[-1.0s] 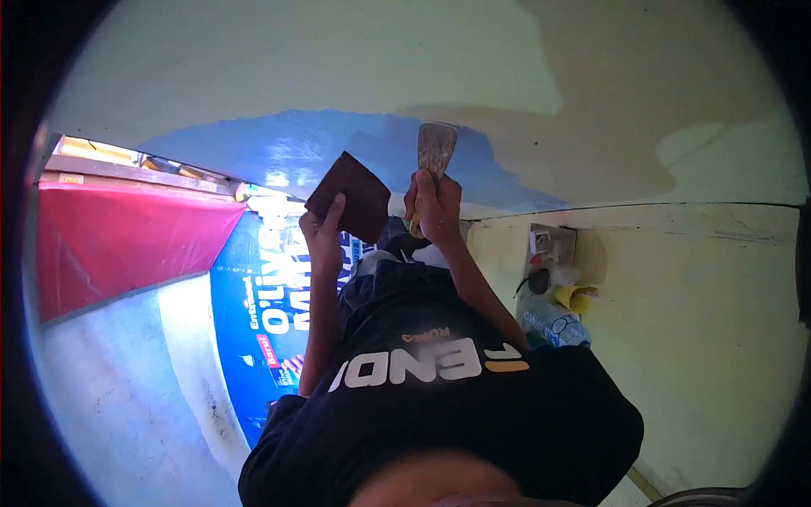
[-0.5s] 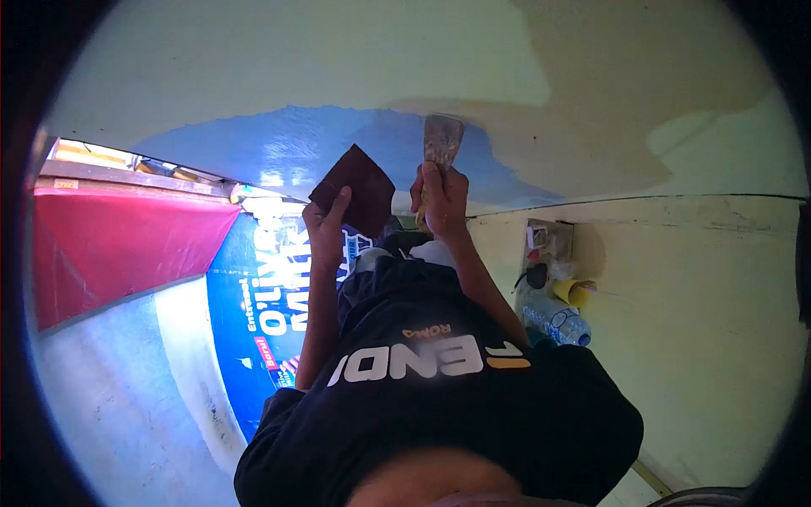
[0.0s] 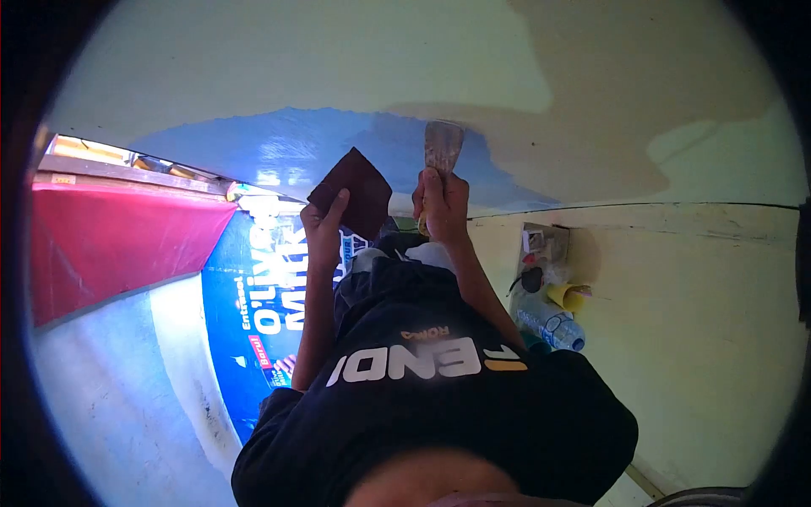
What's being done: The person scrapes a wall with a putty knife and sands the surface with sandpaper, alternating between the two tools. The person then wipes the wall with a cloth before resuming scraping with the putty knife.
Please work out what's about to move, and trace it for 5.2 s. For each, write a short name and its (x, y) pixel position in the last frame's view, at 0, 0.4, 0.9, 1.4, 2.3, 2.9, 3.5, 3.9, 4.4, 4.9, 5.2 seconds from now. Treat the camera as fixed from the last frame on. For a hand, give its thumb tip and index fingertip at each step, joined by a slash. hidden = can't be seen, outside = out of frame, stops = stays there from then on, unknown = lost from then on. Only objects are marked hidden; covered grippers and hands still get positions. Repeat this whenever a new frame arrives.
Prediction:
metal putty knife: (440, 160) (439, 162) (440, 163) (434, 162) (430, 162) (471, 214) (494, 203) (489, 183) (483, 182) stops
dark brown sandpaper sheet: (354, 194) (358, 190) (356, 192) (356, 192) (356, 196) (446, 158) (407, 159) (361, 223) (376, 206) stops
left hand: (345, 194)/(349, 186) (350, 188)/(353, 180) (348, 190)/(351, 182) (346, 189)/(350, 181) (346, 193)/(350, 189) (438, 192)/(465, 162) (406, 189)/(413, 167) (359, 226)/(359, 223) (367, 211)/(365, 207) stops
right hand: (427, 173)/(422, 197) (428, 170)/(423, 197) (429, 170)/(423, 195) (422, 170)/(418, 197) (420, 173)/(417, 198) (467, 224)/(464, 237) (489, 209)/(482, 221) (482, 189)/(476, 203) (476, 186)/(464, 206) stops

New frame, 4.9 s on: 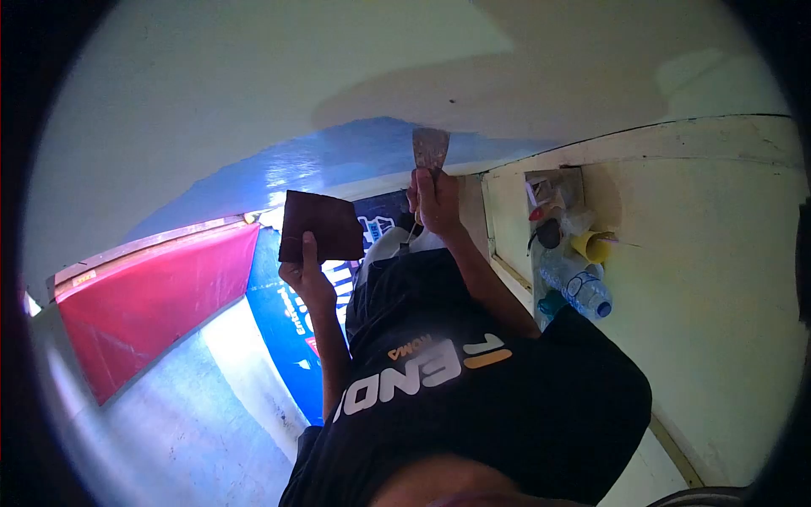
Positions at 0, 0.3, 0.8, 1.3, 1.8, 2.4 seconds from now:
metal putty knife: (430, 162) (430, 162) (429, 159) (431, 160) (433, 159) (445, 154)
right hand: (420, 170)/(416, 194) (419, 169)/(415, 192) (417, 169)/(415, 192) (420, 167)/(419, 188) (422, 169)/(422, 189) (433, 166)/(434, 185)

